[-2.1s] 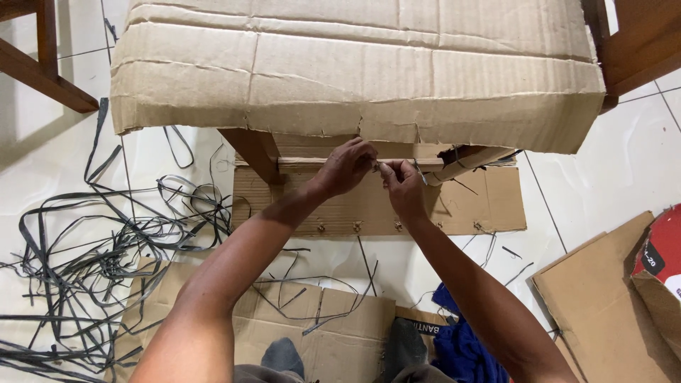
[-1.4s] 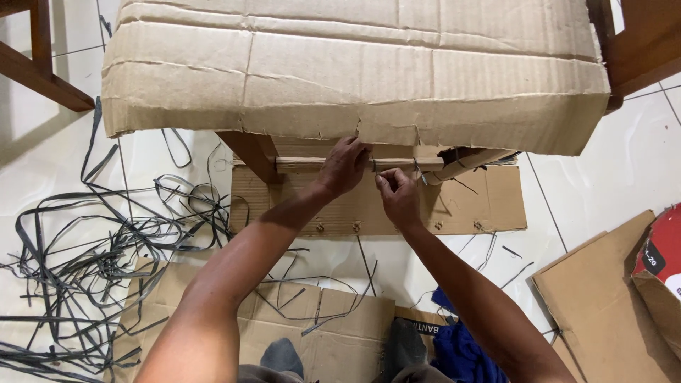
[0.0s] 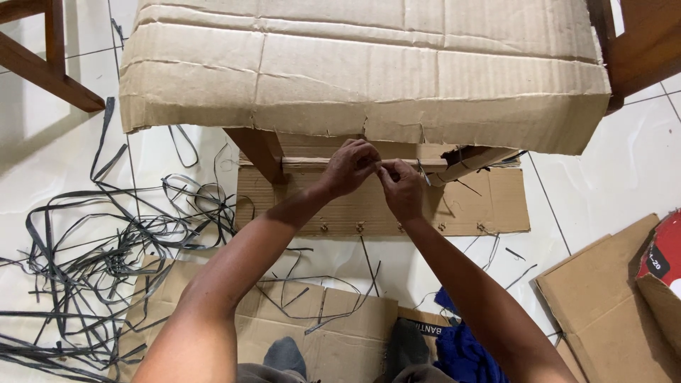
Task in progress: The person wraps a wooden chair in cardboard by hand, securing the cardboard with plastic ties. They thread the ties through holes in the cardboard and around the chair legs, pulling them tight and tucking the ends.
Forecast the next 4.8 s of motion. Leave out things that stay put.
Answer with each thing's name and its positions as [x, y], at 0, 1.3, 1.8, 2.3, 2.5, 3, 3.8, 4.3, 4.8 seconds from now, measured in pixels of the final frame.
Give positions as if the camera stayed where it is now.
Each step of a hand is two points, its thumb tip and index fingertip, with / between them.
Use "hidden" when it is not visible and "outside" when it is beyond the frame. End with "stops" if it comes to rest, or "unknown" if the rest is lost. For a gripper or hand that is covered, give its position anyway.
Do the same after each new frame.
right hand: [378, 168]/[378, 166] [380, 167]/[380, 166] [380, 166]/[389, 166] [379, 167]/[379, 165] [378, 168]/[379, 167] [380, 171]/[379, 169] [379, 169]/[376, 168] [382, 173]/[382, 174] [380, 184]/[382, 187]

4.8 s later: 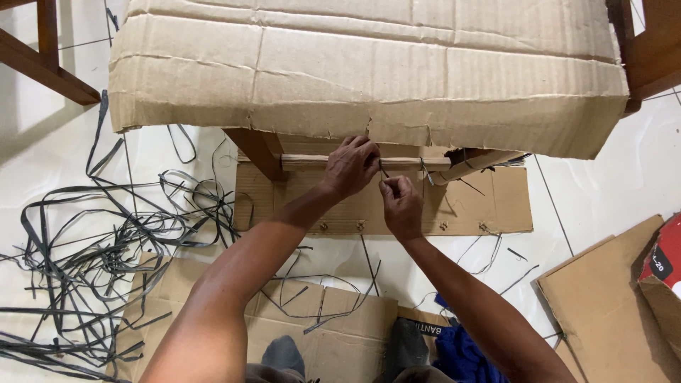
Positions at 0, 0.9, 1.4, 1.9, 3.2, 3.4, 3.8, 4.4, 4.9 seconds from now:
left hand: [375, 161]/[375, 156] [378, 163]/[378, 160] [373, 163]/[373, 158] [312, 178]/[329, 158] [243, 231]/[245, 231] [247, 229]/[250, 228] [243, 225]/[248, 222] [227, 205]/[228, 205] [296, 235]/[304, 234]
right hand: [382, 182]/[384, 185] [380, 189]/[381, 193] [375, 208]/[376, 210] [365, 230]/[365, 227] [323, 244]/[324, 244] [321, 249]/[320, 247] [325, 271]/[331, 274] [331, 271]/[338, 273] [332, 213]/[329, 204]

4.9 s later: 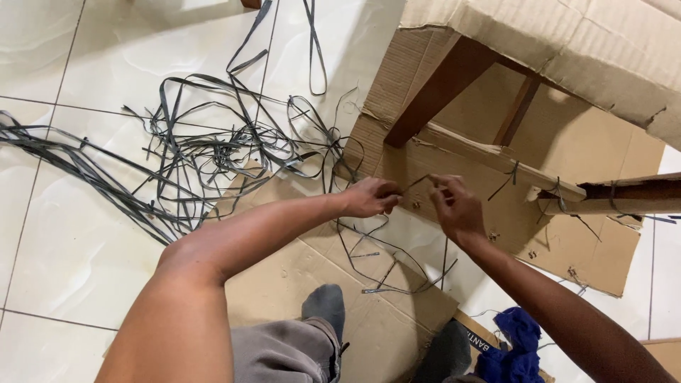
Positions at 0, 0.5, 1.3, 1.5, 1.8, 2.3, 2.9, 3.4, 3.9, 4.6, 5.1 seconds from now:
black plastic tie: hidden hidden [265, 140] [287, 120] [352, 150] [391, 196] [382, 203] [419, 198] [432, 195] [449, 174] [436, 162]
left hand: [398, 197]/[401, 199] [306, 162]/[308, 159] [266, 141]/[265, 137] [289, 124]/[287, 125] [353, 152]/[354, 152] [379, 187]/[377, 188] [364, 199]/[373, 199] [358, 197]/[362, 193] [419, 194]/[417, 196] [439, 162]/[440, 160] [431, 147]/[441, 141]
right hand: [432, 192]/[432, 182] [408, 257]/[401, 255] [391, 251]/[389, 250] [391, 250]/[390, 250] [391, 243]/[389, 243] [407, 205]/[407, 199] [395, 207]/[395, 203] [439, 201]/[433, 201] [447, 204]/[442, 205] [460, 184]/[453, 190] [441, 173]/[433, 174]

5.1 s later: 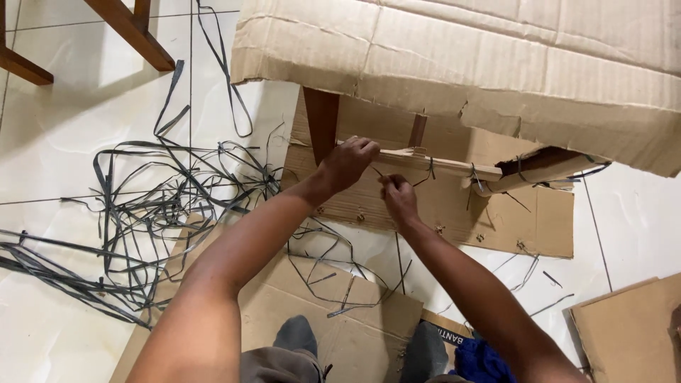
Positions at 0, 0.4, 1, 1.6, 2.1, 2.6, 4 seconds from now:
black plastic tie: [377, 171] [372, 164] [376, 165] [373, 157] [378, 146] [381, 149] [374, 160]
left hand: [368, 159]/[375, 151] [367, 158]/[370, 151] [376, 156]/[372, 156] [374, 140]/[376, 138] [376, 148]/[375, 147] stops
right hand: [384, 181]/[379, 183] [375, 173]/[373, 177] [376, 171]/[371, 169] [369, 171]/[364, 174] [390, 132]/[385, 140] [406, 121]/[389, 132] [375, 178]/[376, 177]

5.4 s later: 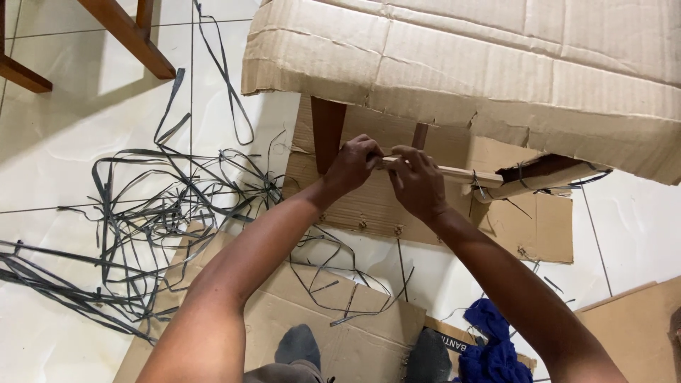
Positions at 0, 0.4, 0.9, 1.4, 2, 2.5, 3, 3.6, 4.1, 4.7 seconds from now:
left hand: [378, 160]/[380, 157] [377, 161]/[380, 158] [378, 158]/[379, 156] [374, 157]/[376, 155] [372, 162]/[376, 154] [372, 155]/[373, 153] [372, 148]/[372, 147] [374, 145]/[374, 145] [370, 162]/[373, 158] [370, 161]/[374, 150]
right hand: [393, 163]/[393, 167] [389, 161]/[387, 159] [389, 158]/[399, 151] [385, 158]/[384, 154] [382, 159]/[380, 156] [379, 159]/[380, 156] [382, 171]/[383, 167] [383, 171]/[381, 169] [383, 174]/[382, 175] [384, 184]/[383, 181]

